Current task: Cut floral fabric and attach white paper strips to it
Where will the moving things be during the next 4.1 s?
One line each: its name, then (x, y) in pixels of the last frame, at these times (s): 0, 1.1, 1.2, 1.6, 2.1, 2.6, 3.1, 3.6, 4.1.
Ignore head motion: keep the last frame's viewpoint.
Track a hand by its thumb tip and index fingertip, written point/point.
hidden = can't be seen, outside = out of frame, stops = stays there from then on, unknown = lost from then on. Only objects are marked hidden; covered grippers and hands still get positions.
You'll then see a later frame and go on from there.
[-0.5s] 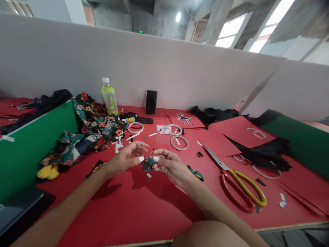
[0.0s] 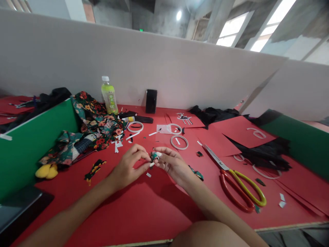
small green floral fabric piece: (155, 157) (154, 162) (154, 162) (155, 162) (158, 159) (162, 152) (162, 152) (155, 157) (147, 173)
left hand: (149, 162)/(150, 161) (151, 172)/(156, 174) (151, 173)/(156, 174) (151, 172)/(155, 174) (148, 168)/(154, 166) (155, 171)/(162, 163) (153, 172)/(160, 163) (150, 171)/(155, 164) (145, 160)/(151, 162)
right hand: (159, 155)/(157, 150) (158, 156)/(159, 144) (159, 155)/(159, 144) (160, 154)/(161, 143) (162, 153)/(156, 147) (168, 147)/(167, 139) (167, 147)/(166, 139) (160, 150)/(160, 142) (151, 168)/(150, 145)

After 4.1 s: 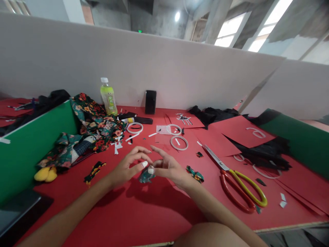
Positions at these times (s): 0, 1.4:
left hand: (145, 162)/(151, 163) (141, 164)/(138, 167)

